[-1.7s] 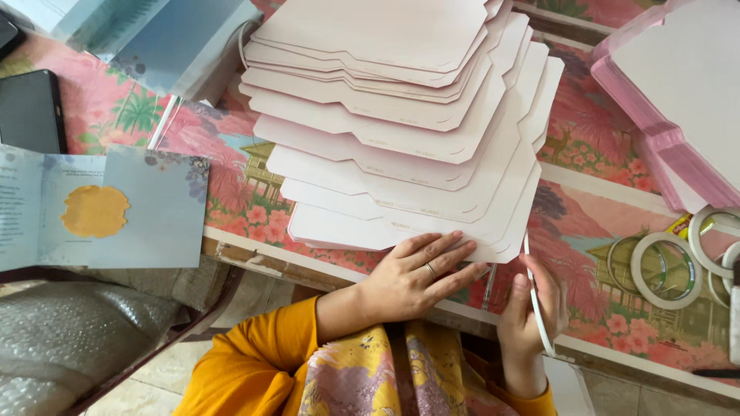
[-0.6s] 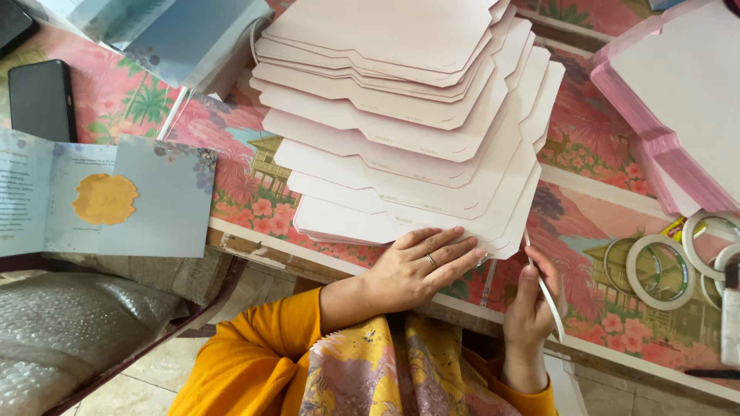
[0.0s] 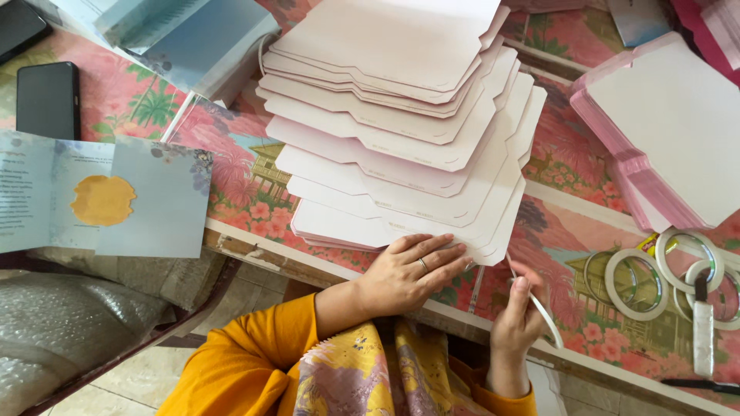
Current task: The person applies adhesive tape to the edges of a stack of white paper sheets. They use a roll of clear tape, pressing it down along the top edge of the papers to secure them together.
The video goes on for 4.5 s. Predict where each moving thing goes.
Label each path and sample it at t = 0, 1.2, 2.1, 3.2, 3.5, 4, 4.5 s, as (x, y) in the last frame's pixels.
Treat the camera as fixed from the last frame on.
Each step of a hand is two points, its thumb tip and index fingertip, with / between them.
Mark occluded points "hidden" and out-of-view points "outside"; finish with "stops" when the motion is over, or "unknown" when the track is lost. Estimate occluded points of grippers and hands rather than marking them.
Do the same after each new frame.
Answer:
thin white tape roll: (545, 317) (497, 278) (512, 271) (533, 284) (535, 290) (559, 283) (532, 284)
stack of white paper sheets: (399, 121) (399, 121) (414, 178) (404, 190) (404, 190) (404, 190) (403, 171)
small metal blade: (469, 265) (415, 242) hidden (414, 237) (418, 241) (526, 246) (463, 226)
left hand: (450, 276)/(468, 259) (394, 255)/(413, 240) (431, 223)/(459, 201) (391, 243)/(415, 233) (407, 246)/(418, 236) (482, 257)/(512, 256) (461, 270)/(462, 220)
right hand: (523, 277)/(514, 265) (456, 246)/(477, 224) (490, 247)/(488, 226) (494, 245)/(506, 240) (497, 245)/(505, 249) (503, 242)/(513, 249) (501, 244)/(500, 237)

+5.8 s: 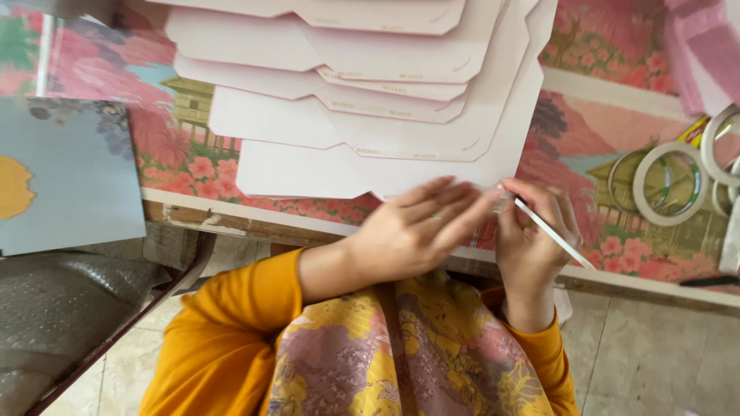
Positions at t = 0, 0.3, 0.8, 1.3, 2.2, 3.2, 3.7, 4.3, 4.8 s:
thin white tape roll: (553, 233) (539, 225) (509, 293) (506, 242) (531, 211) (536, 240) (528, 236) (543, 239) (550, 248)
stack of white paper sheets: (364, 83) (357, 71) (358, 103) (358, 103) (369, 84) (340, 42) (337, 27) (342, 25) (343, 30)
small metal blade: (502, 201) (452, 132) (455, 171) (390, 198) hidden hidden (451, 158) (444, 125) hidden
left hand: (460, 230)/(491, 201) (415, 164)/(455, 138) (442, 210)/(453, 156) (359, 217)/(385, 192) (416, 153)/(451, 118) (399, 151)/(422, 156) (412, 158)/(442, 158) (405, 134)/(437, 119) (379, 118)/(416, 119)
right hand: (507, 185)/(510, 186) (508, 197)/(511, 166) (462, 228)/(462, 223) (455, 194)/(461, 175) (501, 196)/(502, 145) (515, 189)/(524, 172) (505, 188)/(506, 171) (519, 184)/(523, 172) (529, 195)/(527, 186)

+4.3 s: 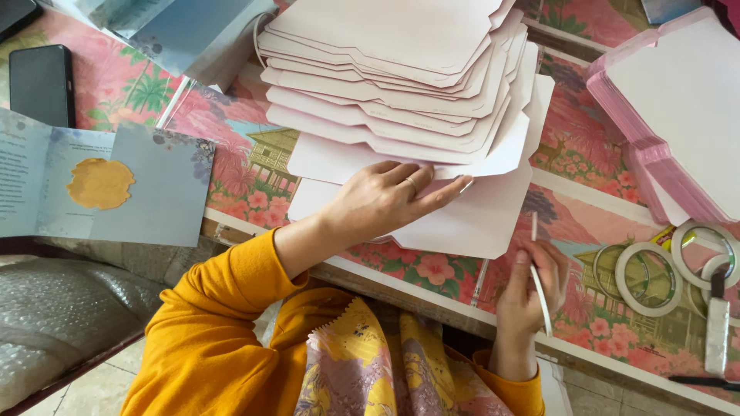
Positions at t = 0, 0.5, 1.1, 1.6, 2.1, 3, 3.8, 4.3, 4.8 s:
thin white tape roll: (541, 298) (547, 306) (496, 277) (512, 257) (548, 268) (537, 272) (526, 287) (487, 285) (541, 296)
stack of white paper sheets: (405, 110) (403, 113) (410, 123) (404, 180) stops
small metal blade: (467, 185) hidden hidden (404, 192) (411, 199) (409, 205) (470, 214) (399, 233) (418, 248)
left hand: (437, 188)/(462, 180) (418, 175)/(447, 178) (427, 207)/(454, 193) (367, 209)/(392, 186) (378, 213)/(402, 195) (386, 219)/(409, 203) (462, 262)/(467, 207) (368, 242)/(395, 229) (394, 252)/(417, 240)
right hand: (522, 248)/(525, 239) (530, 257)/(528, 250) (460, 238)/(466, 225) (458, 219)/(458, 213) (499, 218)/(503, 213) (498, 217)/(504, 219) (488, 240)/(492, 234) (448, 243)/(452, 229) (500, 248)/(509, 243)

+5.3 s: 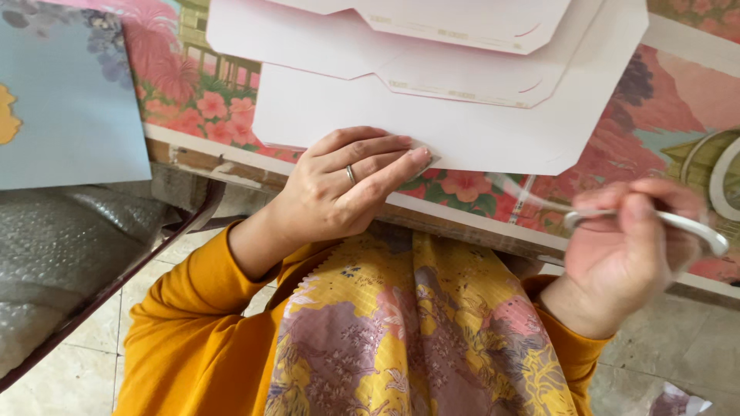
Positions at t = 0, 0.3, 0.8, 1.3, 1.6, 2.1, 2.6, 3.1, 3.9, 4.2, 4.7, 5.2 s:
thin white tape roll: (647, 229) (587, 208) (641, 238) (633, 238) (612, 220) (596, 260) (604, 237) (651, 231) (611, 219) (572, 209) (618, 220) (618, 205)
stack of white paper sheets: (434, 69) (434, 69) (434, 69) (434, 69) (437, 53) (430, 61) (430, 61) (430, 61) (430, 61) (430, 61) (430, 61) (429, 49)
small metal blade: (430, 162) (416, 175) (438, 165) (499, 124) (538, 98) (501, 125) (444, 169) (645, 204) (456, 135) (454, 163) (485, 136) (515, 108)
left hand: (381, 177)/(422, 157) (374, 192)/(408, 170) (404, 185)/(434, 161) (528, 210)/(579, 179) (490, 125)/(540, 99) (464, 181)/(494, 128) (401, 184)/(436, 162) (560, 194)/(619, 192) (425, 160)/(453, 124) (417, 186)/(452, 157) (481, 201)/(516, 167) (479, 140)/(511, 97)
right hand: (630, 199)/(643, 193) (554, 176)/(557, 168) (577, 172)/(593, 166) (585, 167)/(588, 169) (592, 206)/(583, 136) (532, 207)/(523, 203) (552, 167)/(568, 153) (595, 164)/(598, 169) (540, 172)/(546, 152) (519, 159)/(529, 138) (576, 156)/(580, 156) (576, 193)/(574, 126)

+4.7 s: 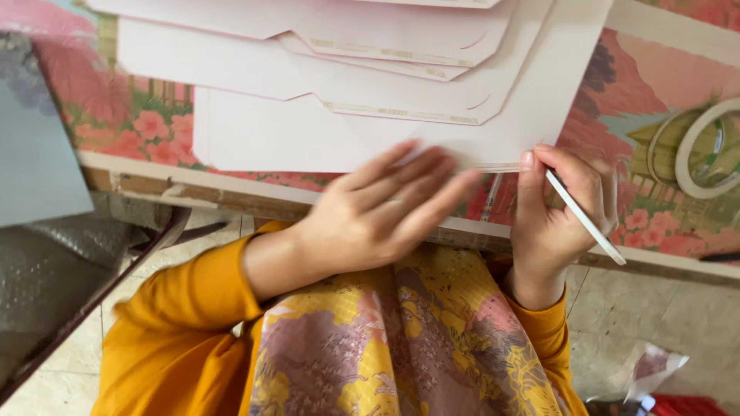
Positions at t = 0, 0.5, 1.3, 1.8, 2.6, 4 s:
thin white tape roll: (585, 217) (581, 208) (527, 233) (572, 227) (571, 244) (566, 225)
stack of white paper sheets: (370, 72) (374, 52) (345, 77) stops
small metal blade: (439, 143) (469, 112) (390, 176) (430, 162) (484, 144) (419, 171)
left hand: (442, 211)/(474, 175) (436, 146)/(464, 100) (355, 199)/(385, 168) (480, 212)/(524, 182) (466, 202)/(480, 137) (395, 191)/(418, 160)
right hand: (539, 153)/(544, 152) (536, 199)/(533, 124) (471, 169)/(481, 141) (518, 172)/(525, 164) (523, 181)/(531, 158) (578, 192)/(555, 157)

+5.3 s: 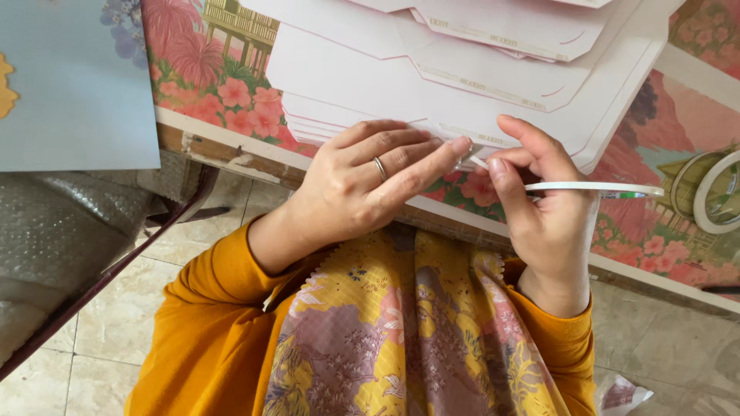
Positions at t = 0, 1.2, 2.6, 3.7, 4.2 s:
thin white tape roll: (593, 191) (622, 235) (634, 243) (623, 235) (581, 206)
stack of white paper sheets: (457, 67) (457, 67) (457, 67) (467, 63) (469, 50)
small metal blade: (472, 151) (533, 128) (482, 156) (544, 127) (455, 132)
left hand: (424, 167)/(459, 142) (518, 202)/(528, 127) (446, 174)/(476, 152) (531, 190)/(549, 118) (424, 156)/(455, 130)
right hand: (497, 160)/(502, 123) (522, 214)/(535, 198) (592, 166)/(589, 159) (588, 175)/(589, 155) (523, 146)/(516, 127)

